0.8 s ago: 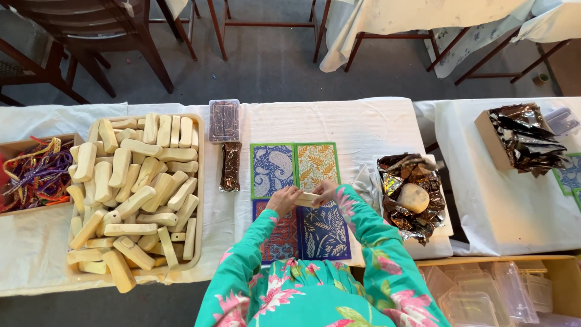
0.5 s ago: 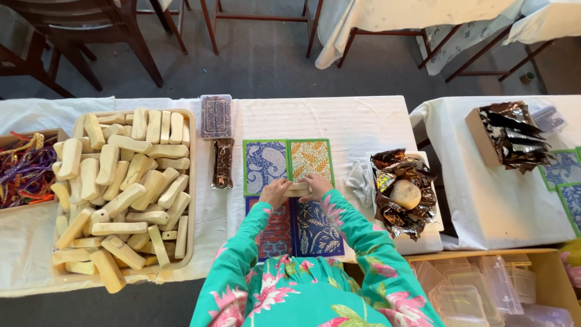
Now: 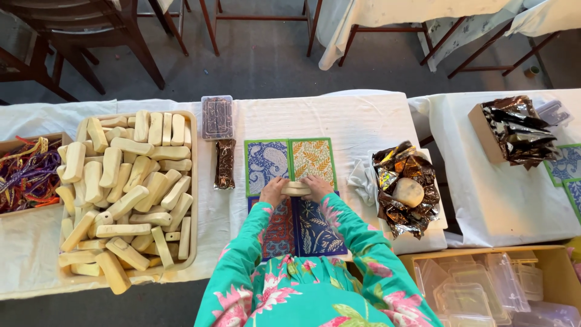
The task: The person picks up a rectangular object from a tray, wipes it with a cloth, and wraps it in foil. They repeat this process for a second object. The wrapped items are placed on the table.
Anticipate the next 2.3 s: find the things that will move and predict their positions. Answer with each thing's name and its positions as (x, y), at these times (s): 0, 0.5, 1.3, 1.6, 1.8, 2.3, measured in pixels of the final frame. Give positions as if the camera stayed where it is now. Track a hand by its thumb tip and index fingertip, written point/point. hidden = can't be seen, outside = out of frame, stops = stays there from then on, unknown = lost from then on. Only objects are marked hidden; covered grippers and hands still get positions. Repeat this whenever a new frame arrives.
right hand: (303, 199)/(300, 182) (301, 199)/(300, 180) (376, 161)/(381, 159) (383, 176)/(404, 171) (388, 174)/(398, 168) (422, 164)/(445, 160)

